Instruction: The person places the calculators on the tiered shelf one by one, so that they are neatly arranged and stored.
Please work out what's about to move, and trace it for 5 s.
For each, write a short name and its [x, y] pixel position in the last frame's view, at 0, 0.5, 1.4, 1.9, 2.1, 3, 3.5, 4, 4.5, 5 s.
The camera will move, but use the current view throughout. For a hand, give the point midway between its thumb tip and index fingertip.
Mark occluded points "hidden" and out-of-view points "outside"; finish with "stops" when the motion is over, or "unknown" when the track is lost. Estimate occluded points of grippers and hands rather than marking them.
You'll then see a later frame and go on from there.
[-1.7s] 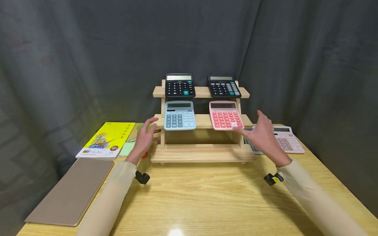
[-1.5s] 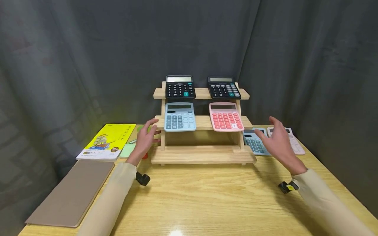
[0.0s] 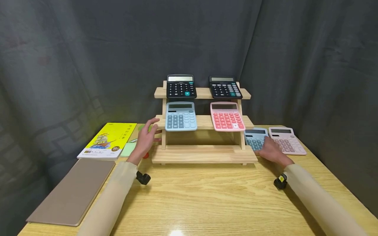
light blue calculator: [258, 141] [258, 140] [267, 139] [269, 149] [264, 153] [208, 155] [191, 151] [182, 148] stops
right hand: [263, 146] [263, 143] [271, 145] [276, 154] [271, 159] [214, 162] [194, 157] [183, 153] [184, 154] [190, 154]

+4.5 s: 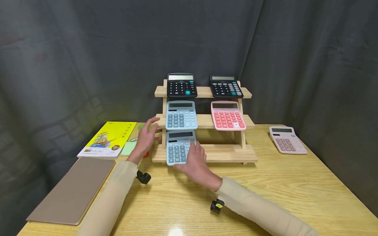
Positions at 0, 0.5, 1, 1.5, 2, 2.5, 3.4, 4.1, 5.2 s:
pale pink calculator: [288, 140] [288, 140] [288, 140] [288, 140] [288, 140] [287, 140] [284, 138] [283, 145] [241, 156]
right hand: [184, 154] [190, 153] [247, 151] [284, 150] [298, 148] [296, 145] [287, 142] [284, 151] [247, 163]

